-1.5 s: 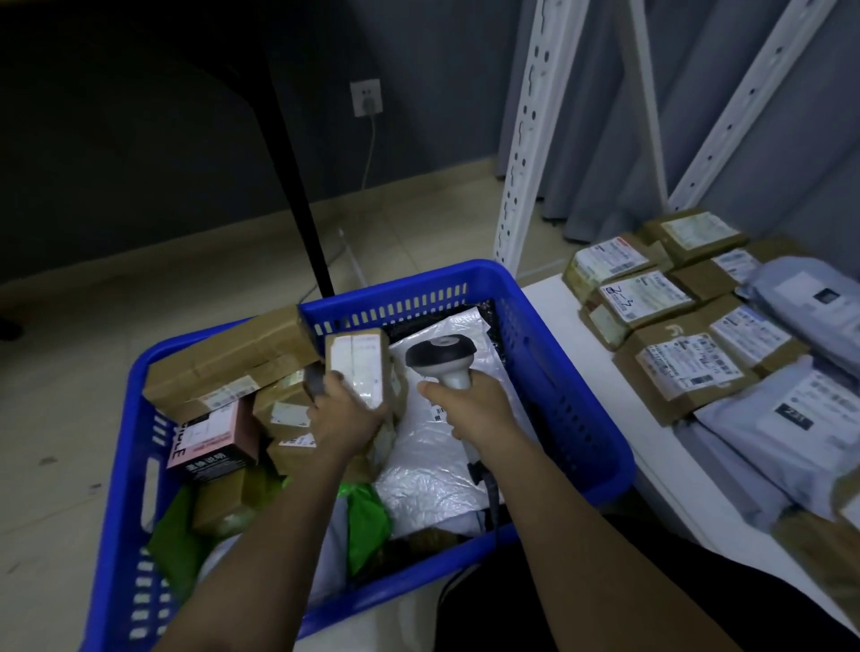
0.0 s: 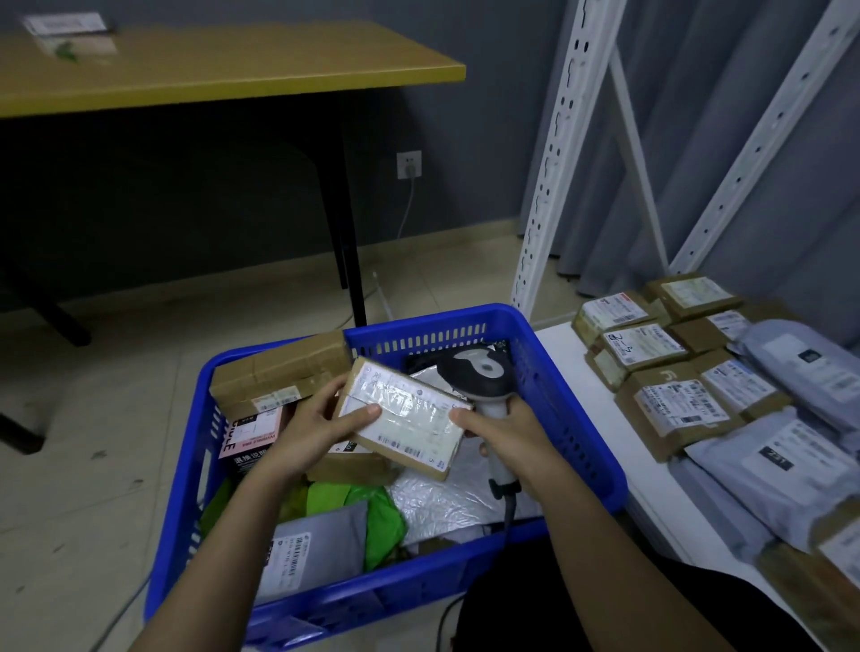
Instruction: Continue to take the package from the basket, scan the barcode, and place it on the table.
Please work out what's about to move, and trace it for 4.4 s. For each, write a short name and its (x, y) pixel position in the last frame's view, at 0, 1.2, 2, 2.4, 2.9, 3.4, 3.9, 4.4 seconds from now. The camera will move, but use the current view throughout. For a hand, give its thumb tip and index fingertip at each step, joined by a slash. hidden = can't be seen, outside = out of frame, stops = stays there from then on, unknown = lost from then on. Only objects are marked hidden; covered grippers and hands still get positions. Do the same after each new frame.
handheld barcode scanner: (481, 383) (487, 381) (487, 381) (505, 384) (533, 376) (825, 382) outside (760, 409)
flat cardboard box with large taped white label: (403, 417) (413, 407) (401, 363) (406, 361) (430, 360) (650, 366) (744, 385) (750, 378)
left hand: (381, 407)/(366, 370) (400, 407)/(370, 398) (401, 375)/(388, 375) (411, 371)/(391, 372) (430, 373)/(409, 370) (647, 345)/(606, 345) (767, 382)/(695, 348) (676, 378)/(643, 352)
right hand: (450, 410)/(462, 394) (457, 402)/(473, 383) (461, 404)/(471, 399) (474, 402)/(493, 417) (500, 390)/(511, 394) (761, 374)/(780, 380) (853, 433)/outside (717, 407)/(718, 419)

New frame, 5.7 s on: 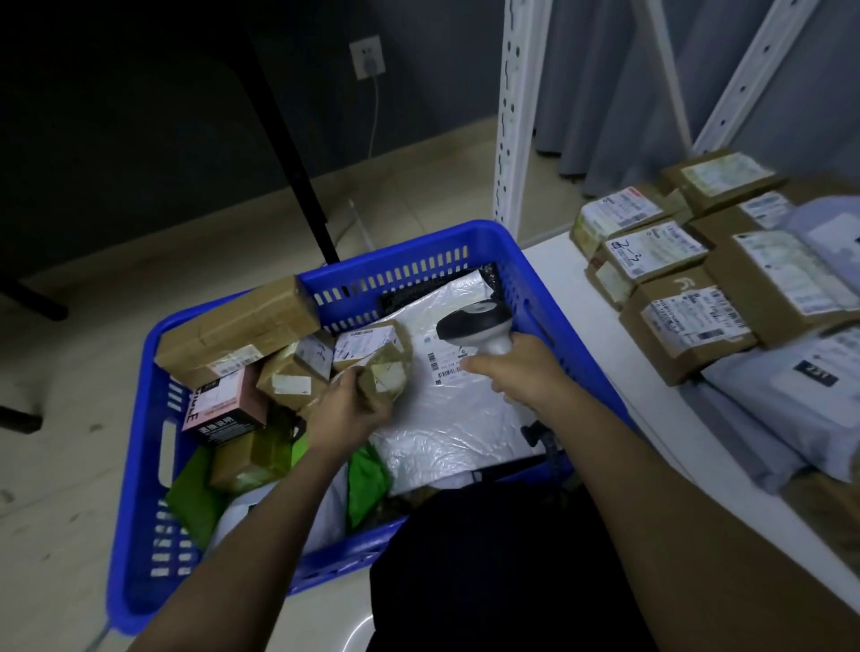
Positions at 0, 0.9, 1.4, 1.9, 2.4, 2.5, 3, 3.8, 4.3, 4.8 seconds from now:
handheld barcode scanner: (478, 332) (676, 285) (667, 285) (693, 298) (828, 327) (818, 329) (829, 330) (743, 296) (594, 314) (456, 326)
taped cardboard box with 010 label: (322, 407) (554, 245) (535, 282) (536, 282) (707, 288) (713, 296) (608, 255) (620, 283) (604, 274) (604, 274)
left hand: (387, 402)/(362, 369) (531, 262)/(536, 263) (522, 290)/(482, 262) (523, 288)/(488, 263) (630, 281)/(593, 280) (646, 295)/(609, 296) (584, 260)/(547, 262) (608, 305)/(567, 298) (415, 346)/(410, 344) (313, 353)/(277, 307)
right hand: (460, 358)/(473, 358) (612, 285)/(635, 288) (617, 301)/(625, 320) (644, 316)/(647, 342) (761, 323)/(763, 326) (746, 343)/(753, 332) (765, 332)/(759, 346) (697, 306)/(707, 312) (559, 334)/(577, 343) (431, 350)/(445, 358)

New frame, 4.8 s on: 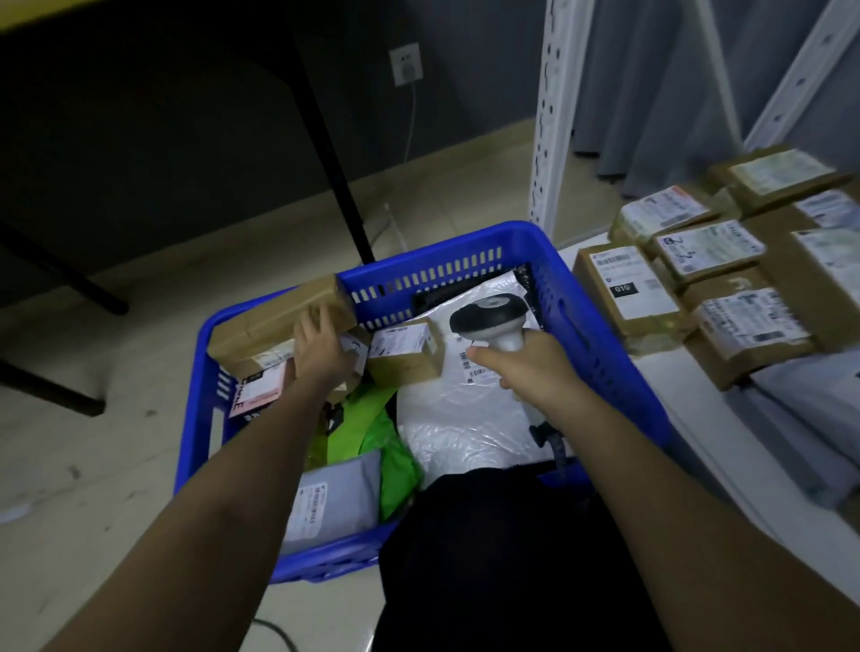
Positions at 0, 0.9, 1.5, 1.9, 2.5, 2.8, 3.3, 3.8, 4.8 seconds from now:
handheld barcode scanner: (492, 324) (517, 300) (772, 270) (826, 287) (836, 287) outside outside (760, 298) (839, 309)
long cardboard box: (279, 327) (393, 301) (608, 252) (644, 249) (645, 250) (678, 249) (704, 304) (649, 286) (684, 241)
left hand: (351, 348)/(319, 304) (433, 323)/(415, 272) (632, 272)/(562, 206) (607, 245)/(624, 246) (599, 245)/(548, 237) (611, 242)/(535, 222) (619, 332)/(596, 246) (598, 311)/(560, 253) (612, 291)/(553, 241)
right hand: (467, 346)/(479, 355) (491, 310)/(495, 317) (684, 266)/(711, 278) (732, 289)/(752, 284) (740, 308)/(779, 275) (770, 305)/(817, 280) (798, 328)/outside (712, 331)/(724, 322) (776, 328)/(782, 338)

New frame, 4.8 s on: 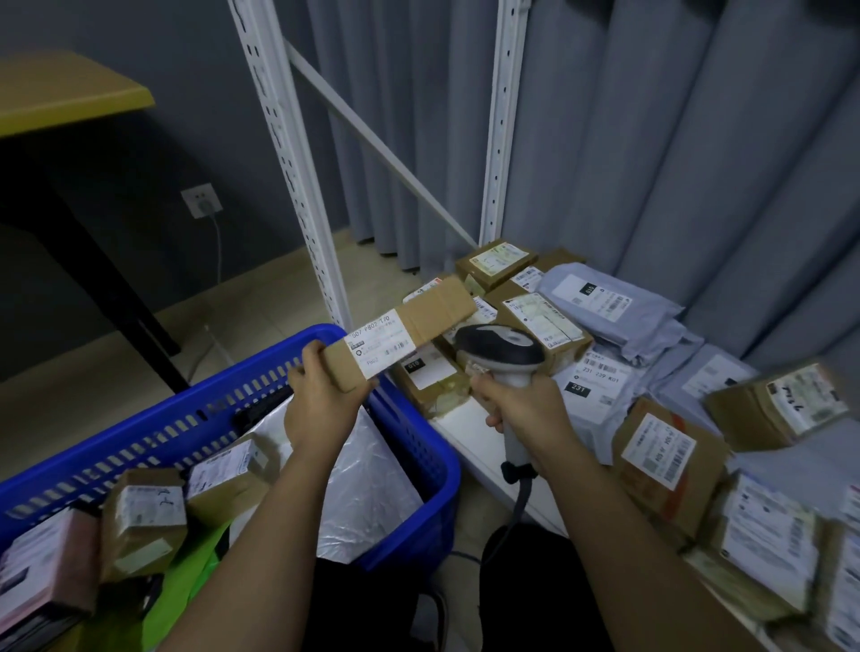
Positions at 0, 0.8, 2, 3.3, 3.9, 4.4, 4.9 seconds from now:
handheld barcode scanner: (501, 358) outside (693, 406) (347, 414) (342, 417) (342, 415) (355, 401)
long cardboard box: (398, 333) (630, 372) outside stops
small cardboard box with blue-marked label: (228, 480) (228, 480) (228, 480) (227, 475) (235, 480) (236, 478) (291, 476)
left hand: (379, 376)/(325, 346) (673, 427)/(614, 363) (559, 424)/(557, 422) (264, 469)/(246, 450) (262, 489)/(253, 432) (269, 493)/(261, 441) (350, 497)/(339, 450)
right hand: (474, 379)/(482, 384) (845, 478)/(846, 480) (643, 421)/(644, 423) (328, 442)/(339, 443) (323, 444)/(333, 444) (325, 445)/(334, 444) (336, 431)/(345, 431)

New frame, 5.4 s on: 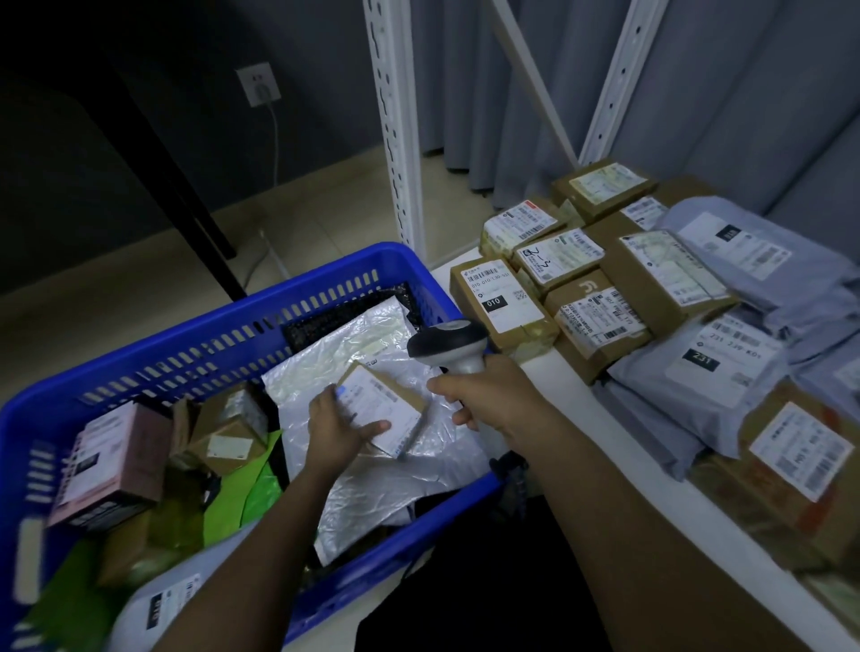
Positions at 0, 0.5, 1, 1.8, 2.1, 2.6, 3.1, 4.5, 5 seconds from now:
handheld barcode scanner: (451, 350) (452, 349) (483, 329) (720, 300) (692, 317) (691, 325) (773, 316) (610, 330) (365, 434)
small cardboard box with blue-marked label: (380, 407) (428, 432) (426, 391) (548, 286) (499, 296) (482, 292) (583, 303) (703, 330) (703, 330)
left hand: (387, 423)/(340, 403) (424, 440)/(395, 396) (426, 400)/(388, 362) (590, 341)/(523, 248) (539, 340)/(478, 257) (518, 335)/(456, 257) (634, 317)/(596, 312) (521, 308)/(505, 282) (245, 540)/(236, 520)
right hand: (428, 382)/(435, 384) (427, 381)/(435, 383) (457, 364)/(460, 363) (660, 318)/(665, 317) (640, 343)/(640, 344) (627, 348)/(658, 374) (713, 313)/(717, 312) (585, 351)/(593, 358) (364, 465)/(377, 454)

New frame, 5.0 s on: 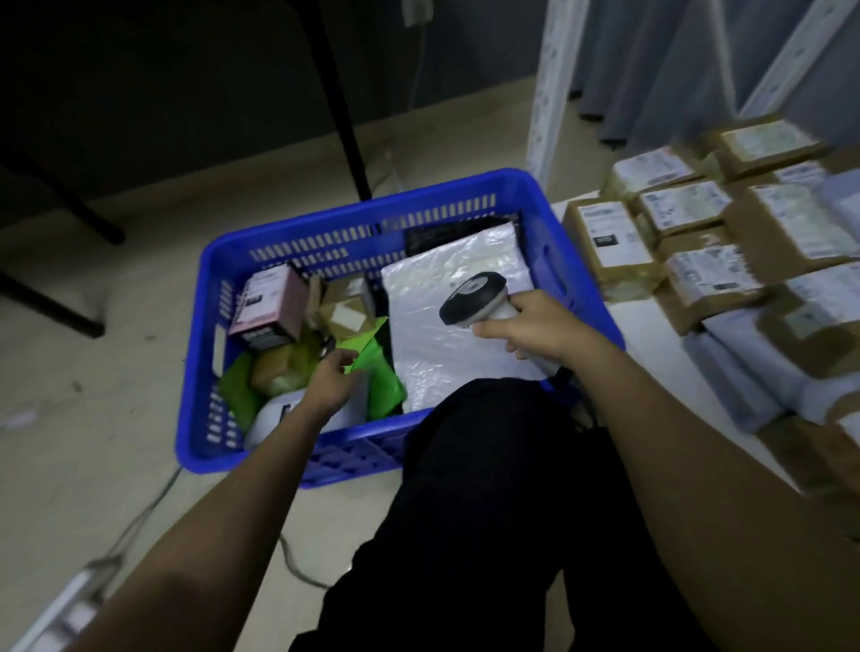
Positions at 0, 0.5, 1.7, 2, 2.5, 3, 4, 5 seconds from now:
handheld barcode scanner: (478, 304) (453, 308) (739, 207) (785, 224) (841, 220) (764, 221) (740, 231) outside
grey poly mailer with 010 label: (304, 411) (297, 411) (652, 247) (705, 259) (721, 252) (752, 214) (658, 178) outside
left hand: (360, 376)/(354, 363) (362, 395)/(343, 371) (626, 182)/(589, 209) (657, 194)/(657, 214) (623, 263)/(620, 252) (640, 249)/(647, 230) (581, 218)/(565, 194) (804, 260)/(814, 218)
right hand: (473, 326)/(484, 323) (446, 329)/(455, 327) (657, 246)/(680, 232) (730, 260)/(760, 240) (787, 241)/(822, 229) (710, 253)/(763, 225) (693, 254)/(701, 252) outside

